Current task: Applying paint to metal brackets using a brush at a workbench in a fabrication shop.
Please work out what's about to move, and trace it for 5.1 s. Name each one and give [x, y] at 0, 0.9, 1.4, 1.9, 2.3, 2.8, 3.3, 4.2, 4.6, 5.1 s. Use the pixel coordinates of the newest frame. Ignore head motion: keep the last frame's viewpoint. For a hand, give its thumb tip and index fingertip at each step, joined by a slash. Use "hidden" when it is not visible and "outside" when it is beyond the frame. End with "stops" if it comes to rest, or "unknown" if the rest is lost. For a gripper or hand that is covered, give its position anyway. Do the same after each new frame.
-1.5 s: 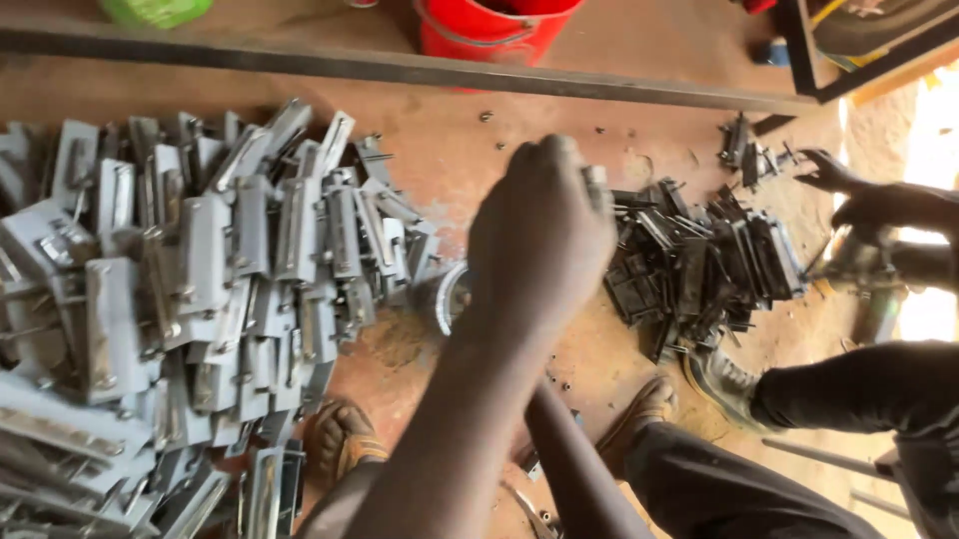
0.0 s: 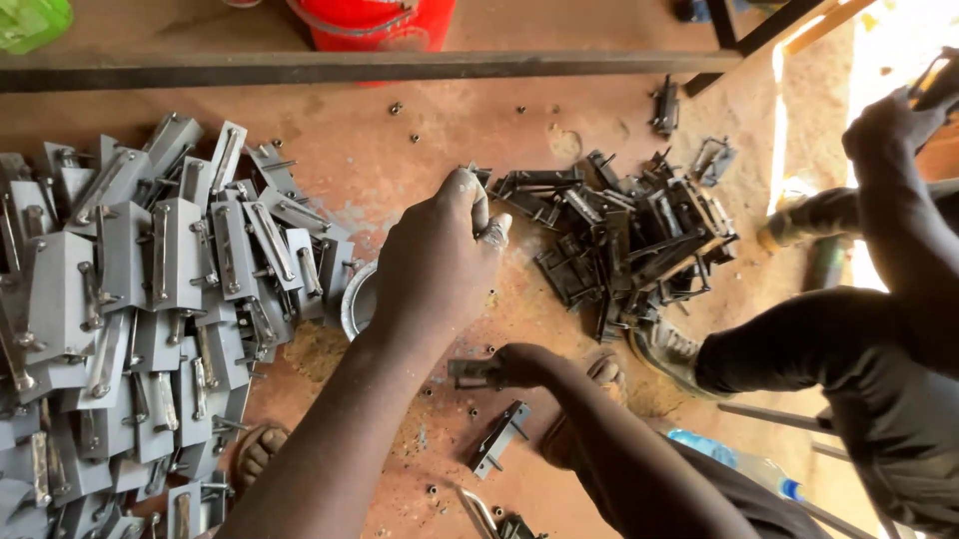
paint brush coated in gray paint: [479, 371] [604, 335] [590, 333] [548, 311] [574, 324] [601, 313] [619, 290] [494, 291] [470, 296] [444, 301]
metal angle bracket with holes: hidden [509, 244] [443, 242] [496, 258] [419, 237] [488, 274] [535, 229] [433, 157] [366, 119] [361, 117]
left hand: [500, 219]/[481, 227] [518, 233]/[494, 248] [431, 185]/[433, 212] [485, 253]/[482, 250] [408, 228]/[412, 222] [480, 250]/[489, 242] [477, 200]/[509, 217] [366, 145]/[376, 139] [313, 112]/[334, 110] [310, 108]/[343, 119]
right hand: [508, 379]/[509, 378] [570, 256]/[557, 261] [536, 256]/[542, 264] [487, 284]/[513, 262] [517, 280]/[531, 270] [534, 222]/[543, 222] [614, 183]/[599, 206] [492, 256]/[498, 288] [385, 325]/[386, 324] [408, 324]/[418, 334]

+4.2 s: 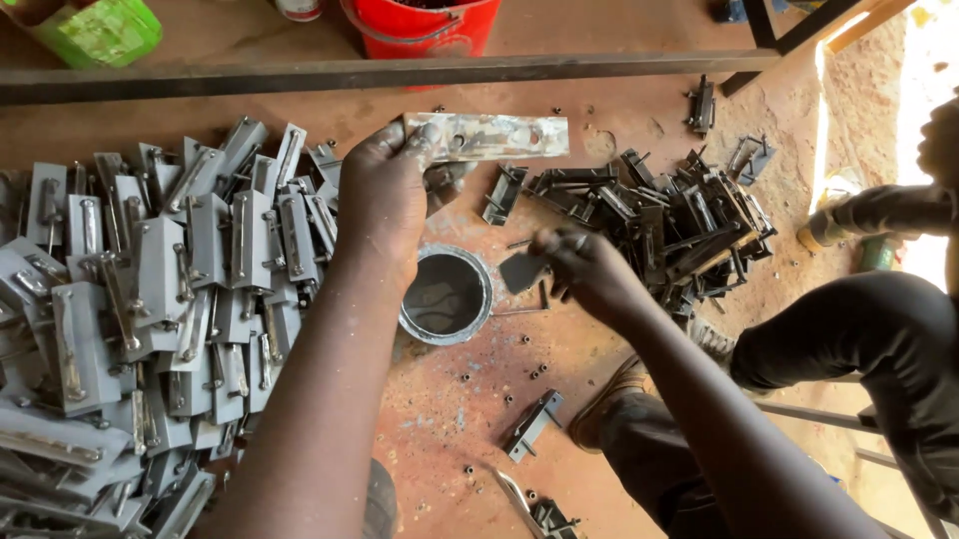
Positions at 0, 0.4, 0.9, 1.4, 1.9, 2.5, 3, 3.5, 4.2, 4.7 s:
paint brush coated in gray paint: [536, 265] [513, 271] [487, 277] [466, 283] [491, 266] [610, 168] [616, 153] [595, 147] [617, 166] [681, 161]
metal angle bracket with holes: [487, 138] [430, 105] [428, 103] [444, 114] [414, 122] [484, 147] [547, 191] [548, 192] [553, 203] [492, 141]
left hand: [431, 127]/[437, 124] [387, 99]/[400, 98] [385, 95]/[411, 105] [405, 117]/[408, 115] [369, 125]/[358, 119] [423, 151]/[418, 136] [485, 191]/[500, 172] [491, 190]/[512, 171] [497, 209]/[516, 198] [425, 156]/[434, 133]
right hand: [536, 232]/[540, 264] [429, 305]/[429, 304] [450, 304]/[459, 315] [461, 286]/[457, 286] [499, 234]/[490, 254] [661, 153]/[637, 161] [664, 142]/[635, 142] [644, 134]/[617, 135] [633, 145]/[625, 140] [708, 138]/[698, 143]

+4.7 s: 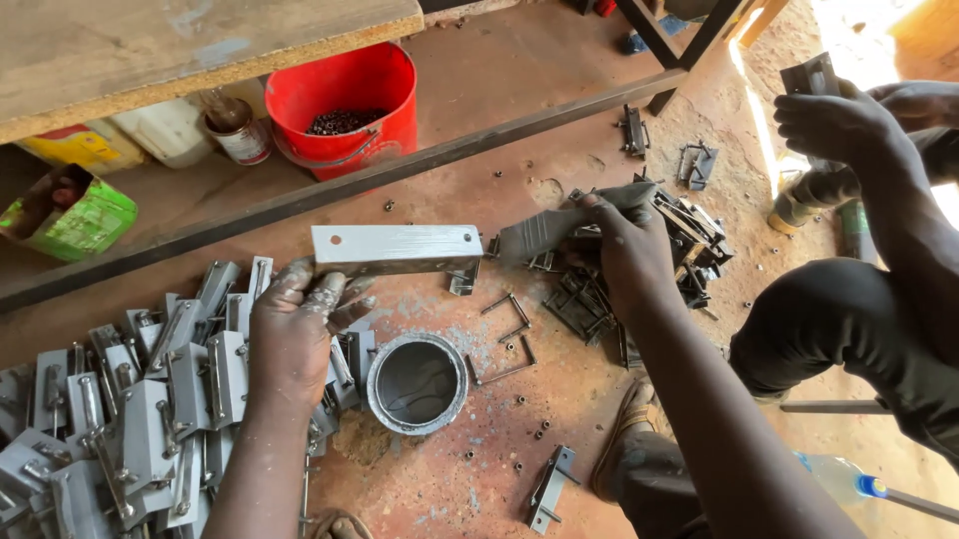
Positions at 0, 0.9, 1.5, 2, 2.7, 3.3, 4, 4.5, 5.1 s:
paint brush coated in gray paint: [569, 222] [495, 247] [477, 240] [460, 269] [510, 234] [528, 230] [517, 228] [530, 210] [464, 243]
metal angle bracket with holes: [397, 247] [471, 302] [439, 286] [406, 286] [399, 269] [399, 266] [389, 262] [389, 270] [413, 273]
left hand: [338, 278]/[342, 256] [415, 316]/[432, 305] [390, 290]/[405, 293] [367, 293]/[377, 291] [341, 280]/[349, 276] [341, 274]/[355, 275] [324, 271]/[331, 263] [320, 276]/[320, 270] [363, 278]/[374, 276]
right hand: [583, 197]/[580, 202] [498, 228]/[496, 225] [488, 229]/[482, 222] [470, 255]/[465, 258] [505, 230]/[505, 218] [533, 212]/[530, 211] [520, 208]/[518, 212] [547, 191]/[543, 192] [480, 227]/[478, 225]

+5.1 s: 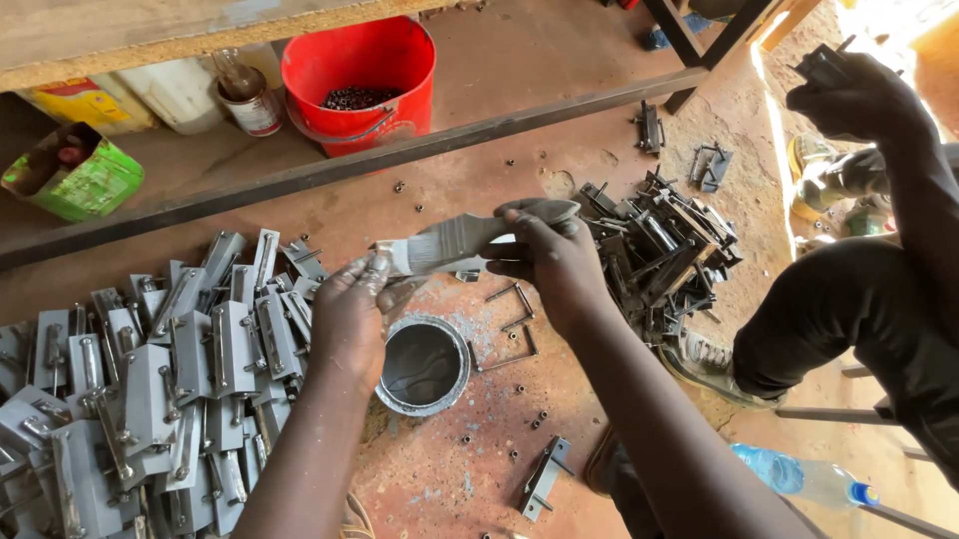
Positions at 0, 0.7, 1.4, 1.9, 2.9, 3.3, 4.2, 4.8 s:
paint brush coated in gray paint: [487, 231] [519, 209] [565, 223] [567, 222] [567, 217] [567, 215] [526, 252] [552, 236]
metal angle bracket with holes: [432, 258] [493, 301] [385, 306] [394, 284] [417, 270] [412, 273] [404, 290] [412, 273]
left hand: [382, 258]/[392, 258] [447, 304]/[459, 295] [373, 307]/[388, 304] [370, 296]/[370, 291] [357, 320]/[365, 294] [358, 285]/[356, 282] [352, 283]/[356, 276] [343, 270]/[343, 260]
right hand: [506, 215]/[502, 213] [535, 184]/[527, 184] [570, 201]/[569, 206] [577, 198]/[576, 203] [587, 191]/[584, 199] [589, 190]/[581, 196] [528, 248]/[530, 237] [556, 227]/[554, 229]

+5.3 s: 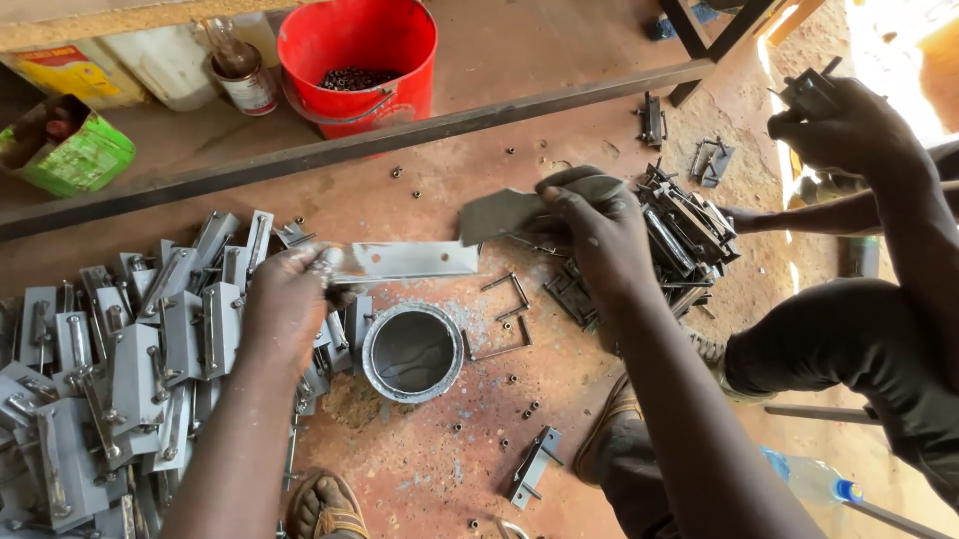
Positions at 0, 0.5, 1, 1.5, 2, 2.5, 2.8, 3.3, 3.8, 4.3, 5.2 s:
paint brush coated in gray paint: [536, 210] [479, 227] [468, 209] [477, 227] [492, 240] [470, 261] [464, 263] [475, 248] [510, 254] [565, 227] [555, 234]
metal angle bracket with holes: [402, 262] [444, 275] [435, 265] [398, 244] [446, 276] [446, 268] [440, 267] [447, 273] [439, 277] [409, 253] [396, 247]
left hand: [330, 253]/[335, 246] [375, 254]/[379, 252] [370, 249]/[377, 246] [342, 238]/[351, 235] [398, 259]/[405, 253] [400, 260]/[401, 260] [403, 258]/[407, 255] [406, 260]/[408, 253] [389, 259]/[395, 253] [331, 234]/[337, 223] [320, 227]/[326, 218]
right hand: [543, 191]/[536, 190] [491, 213]/[486, 211] [480, 205]/[473, 201] [486, 220]/[482, 210] [513, 215]/[505, 228] [484, 227]/[486, 240] [477, 222]/[484, 242] [485, 206]/[492, 234] [502, 238]/[513, 238] [566, 204]/[564, 210] [542, 219]/[551, 231]

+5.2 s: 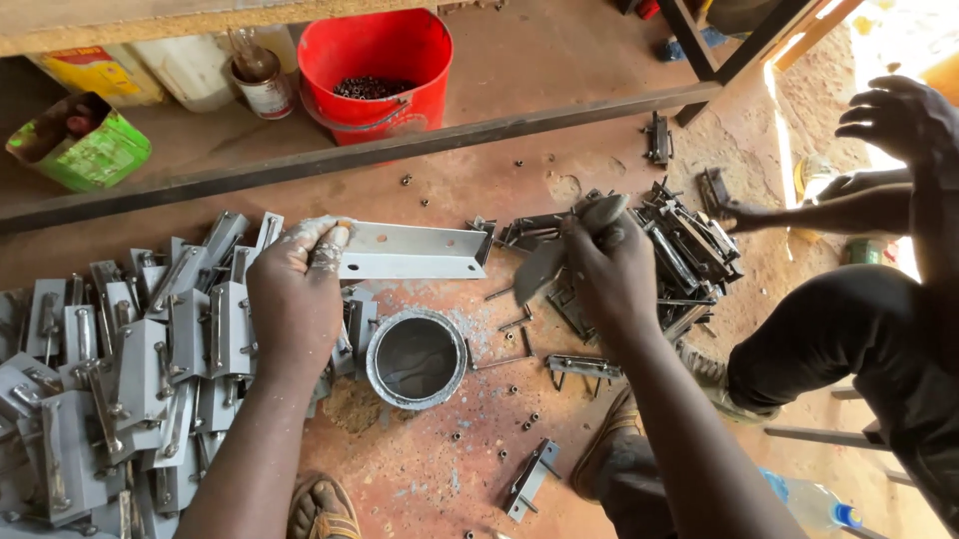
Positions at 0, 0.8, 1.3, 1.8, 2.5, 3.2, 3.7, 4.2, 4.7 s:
paint brush coated in gray paint: [566, 247] [518, 225] [575, 218] [572, 211] [488, 244] [486, 265] [484, 228] [572, 297] hidden
metal angle bracket with holes: [411, 253] [436, 262] [423, 256] [408, 262] [438, 290] [442, 287] [448, 303] [438, 265] [430, 288]
left hand: [338, 230]/[343, 222] [376, 248]/[384, 241] [352, 248]/[363, 242] [400, 294]/[409, 275] [388, 268]/[391, 259] [379, 267]/[381, 255] [408, 277]/[404, 269] [382, 241]/[384, 233] [384, 272]/[385, 266]
right hand: [554, 232]/[562, 243] [536, 209]/[530, 210] [595, 202]/[592, 207] [585, 198]/[578, 213] [512, 227]/[503, 237] [505, 243]/[503, 252] [505, 212]/[498, 220] [557, 270]/[566, 281] [521, 332]/[521, 334]

